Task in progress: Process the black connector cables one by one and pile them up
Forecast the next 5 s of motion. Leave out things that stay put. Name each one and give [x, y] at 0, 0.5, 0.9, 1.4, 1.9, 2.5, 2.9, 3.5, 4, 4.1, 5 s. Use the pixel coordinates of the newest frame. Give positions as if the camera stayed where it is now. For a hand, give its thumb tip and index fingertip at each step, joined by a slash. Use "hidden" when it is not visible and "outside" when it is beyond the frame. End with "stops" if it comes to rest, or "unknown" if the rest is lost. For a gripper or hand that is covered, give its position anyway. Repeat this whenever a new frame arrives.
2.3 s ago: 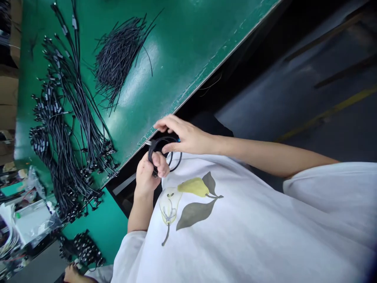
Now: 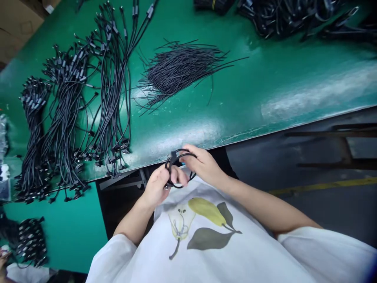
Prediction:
black connector cable: [178, 165] [177, 165] [182, 164] [186, 176] [189, 179] [192, 172] [198, 174] [204, 175] [202, 169] [201, 168] [190, 171]
left hand: [166, 172]/[175, 184] [152, 165]/[165, 178] [173, 167]/[177, 180] [193, 191]/[195, 173] [193, 203]/[203, 189] [195, 202]/[206, 183] [198, 204]/[212, 182] [199, 197]/[211, 184] [211, 195]/[207, 184] [209, 191]/[206, 187] [198, 176]/[192, 182]
right hand: [180, 153]/[181, 157] [192, 144]/[195, 159] [185, 163]/[174, 159] [173, 171]/[172, 176] [176, 181]/[177, 182] [183, 170]/[181, 177] [184, 160]/[177, 159] [201, 144]/[189, 160] [197, 147]/[192, 155] [197, 145]/[192, 154] [198, 171]/[187, 169]

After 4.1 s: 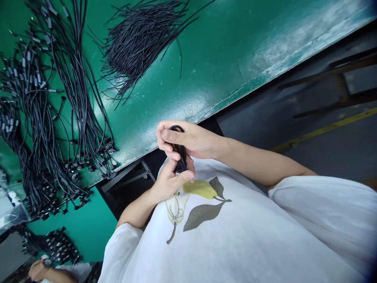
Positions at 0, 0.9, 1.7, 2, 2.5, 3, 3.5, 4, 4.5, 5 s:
black connector cable: [178, 152] [175, 157] [176, 161] [172, 158] [141, 144] [141, 129] [159, 131] [157, 148] [129, 116] [148, 150]
black twist tie: hidden hidden hidden hidden hidden [138, 140] [152, 141] [150, 142] [149, 143] [147, 145]
left hand: [192, 172]/[193, 168] [182, 160]/[180, 166] [176, 162]/[175, 173] [171, 160]/[176, 170] [141, 150]/[151, 152] [138, 137]/[146, 121] [157, 145]/[162, 132] [159, 152]/[164, 154] [141, 134]/[139, 118] [142, 136]/[156, 132]
right hand: [159, 132]/[165, 140] [182, 154]/[172, 155] [182, 157]/[186, 156] [175, 157]/[182, 154] [146, 31]/[148, 37] [146, 127]/[147, 132] [154, 155]/[155, 151] [158, 161]/[163, 155] [139, 129]/[145, 133] [147, 138]/[155, 144]

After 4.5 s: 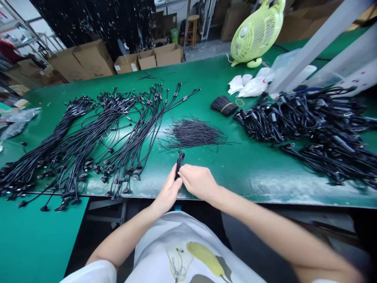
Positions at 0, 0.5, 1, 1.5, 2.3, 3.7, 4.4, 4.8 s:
black connector cable: [180, 164] [181, 195] [197, 182] [194, 182] hidden hidden hidden hidden
black connector cable: hidden hidden hidden hidden hidden [130, 125] [159, 162] [170, 178]
black twist tie: [181, 190] [182, 190] [196, 182] [195, 184] hidden hidden hidden hidden
left hand: [181, 180]/[182, 168] [182, 182]/[191, 186] [196, 186]/[198, 179] [199, 186]/[197, 180] [165, 179]/[167, 172] [107, 171]/[112, 173] [124, 178]/[135, 174] [166, 187]/[171, 190]
right hand: [182, 176]/[182, 180] [187, 186]/[188, 193] [201, 181]/[199, 186] [199, 186]/[196, 179] unknown

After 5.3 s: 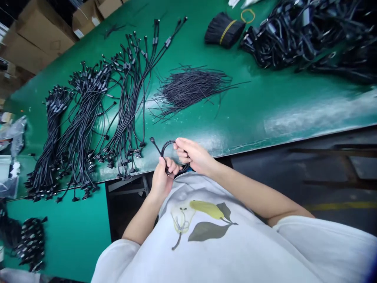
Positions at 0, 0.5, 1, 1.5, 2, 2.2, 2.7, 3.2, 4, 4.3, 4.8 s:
black connector cable: [170, 156] [186, 174] [192, 170] [194, 183] [190, 163] [175, 144] [178, 145] [185, 151] [171, 147] [180, 142] [175, 152]
black twist tie: hidden hidden hidden hidden hidden hidden [170, 147] [170, 149] [169, 151] [181, 144] [176, 155]
left hand: [163, 155]/[170, 168] [187, 183]/[191, 185] [187, 166]/[190, 183] [194, 184]/[191, 189] [186, 164]/[182, 171] [173, 151]/[174, 160] [178, 150]/[184, 145] [183, 160]/[188, 161] [156, 152]/[172, 144] [169, 157]/[189, 166] [176, 157]/[178, 152]
right hand: [176, 139]/[179, 149] [182, 146]/[175, 156] [194, 132]/[181, 145] [195, 186]/[197, 182] [192, 161]/[194, 155] [207, 103]/[206, 102] [184, 153]/[182, 154] [183, 165]/[184, 163] [170, 154]/[178, 162] [180, 147]/[186, 155] [180, 152]/[185, 159]

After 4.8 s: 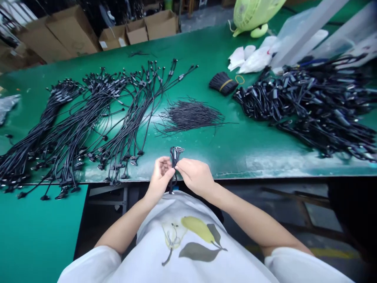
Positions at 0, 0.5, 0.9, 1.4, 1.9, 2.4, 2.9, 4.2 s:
black connector cable: [174, 165] [175, 164] [177, 158] [285, 120] hidden hidden hidden hidden
black connector cable: hidden hidden hidden hidden hidden [145, 120] [129, 105] [159, 142]
left hand: [174, 169]/[176, 166] [178, 162]/[177, 160] [188, 162]/[185, 160] [186, 169]/[186, 159] [133, 143]/[131, 133] [121, 153]/[125, 148] [106, 153]/[113, 157] [132, 158]/[145, 149]
right hand: [179, 166]/[180, 173] [185, 166]/[185, 175] [182, 167]/[180, 156] [293, 133]/[287, 130] [245, 130]/[237, 130] [148, 114]/[147, 113] [197, 96]/[200, 90] [213, 159]/[207, 156]

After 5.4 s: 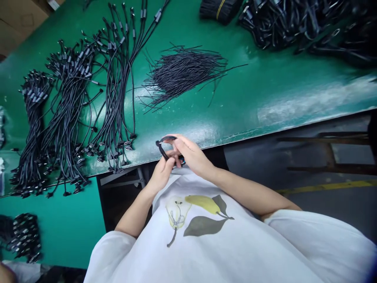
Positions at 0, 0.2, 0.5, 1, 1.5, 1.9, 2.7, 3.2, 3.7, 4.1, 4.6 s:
black connector cable: [169, 151] [173, 156] [181, 167] [181, 168] [186, 176] [187, 164] [186, 160] [186, 162] [161, 140] [163, 139] [171, 133]
black twist tie: hidden hidden hidden hidden hidden hidden hidden hidden hidden [199, 74] [167, 138]
left hand: [173, 157]/[177, 155] [182, 163]/[184, 168] [190, 176]/[195, 174] [188, 177]/[189, 183] [184, 181]/[195, 185] [192, 172]/[194, 173] [182, 167]/[185, 169] [184, 163]/[184, 170] [163, 144]/[170, 141] [166, 144]/[173, 140] [170, 140]/[175, 130]
right hand: [174, 141]/[167, 145] [170, 149]/[171, 154] [168, 149]/[174, 156] [166, 148]/[166, 152] [173, 154]/[178, 162] [176, 137]/[175, 134] [189, 167]/[194, 163] [189, 159]/[192, 158] [198, 74]/[198, 75] [202, 73]/[200, 75] [178, 143]/[179, 146]

